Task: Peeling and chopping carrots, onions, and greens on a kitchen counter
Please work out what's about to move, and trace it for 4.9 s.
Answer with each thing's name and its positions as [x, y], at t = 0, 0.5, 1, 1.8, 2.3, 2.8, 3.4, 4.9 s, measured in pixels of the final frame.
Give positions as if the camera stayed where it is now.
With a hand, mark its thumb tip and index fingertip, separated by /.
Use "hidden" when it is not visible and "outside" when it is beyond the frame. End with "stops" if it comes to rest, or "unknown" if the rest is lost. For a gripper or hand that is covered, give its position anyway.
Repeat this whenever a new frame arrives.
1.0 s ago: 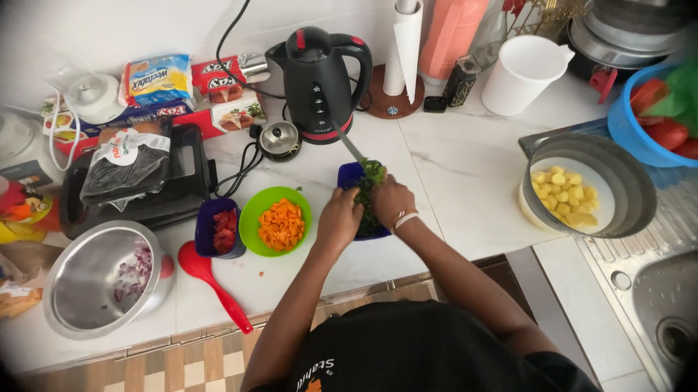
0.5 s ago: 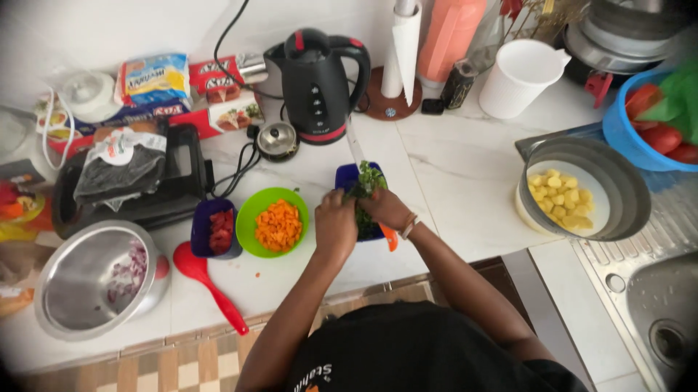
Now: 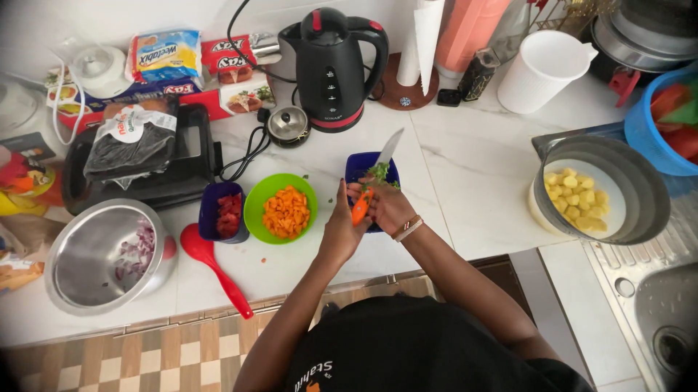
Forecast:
knife with orange handle: [377, 175] [374, 181] [368, 185] [368, 186] [327, 217] [310, 203] [330, 193] [312, 186]
handful of leafy greens: [380, 176] [374, 181] [370, 182] [371, 182] [371, 181] [366, 193] stops
left hand: [370, 221]/[342, 178] [359, 223]/[342, 182] [348, 227]/[335, 187] [345, 226]/[335, 188] [301, 261]/[295, 216] [288, 253]/[273, 213] [307, 243]/[295, 206] [290, 234]/[286, 208]
right hand: [369, 179]/[358, 181] [364, 188]/[366, 191] [360, 188]/[357, 186] [362, 189]/[359, 181] [365, 180]/[361, 177] [384, 180]/[371, 164] [366, 180]/[378, 195] [377, 180]/[384, 192]

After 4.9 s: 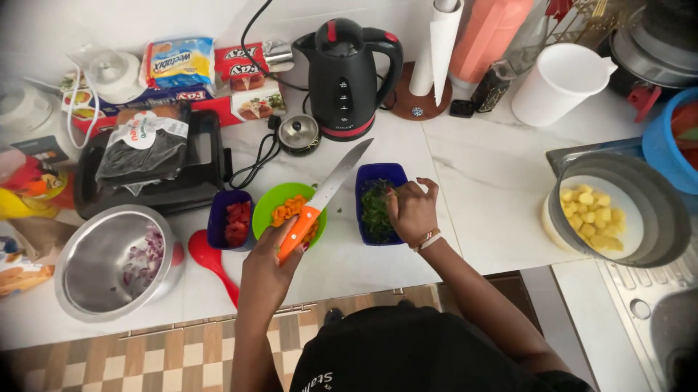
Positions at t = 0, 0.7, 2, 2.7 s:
knife with orange handle: [323, 198] [327, 195] [326, 189] [334, 188]
left hand: [300, 247]/[296, 219] [309, 245]/[303, 214] [312, 236]/[302, 210] [315, 234]/[307, 209]
right hand: [388, 192]/[395, 204] [384, 192]/[393, 201] [376, 191]/[374, 180] [389, 194]/[384, 193]

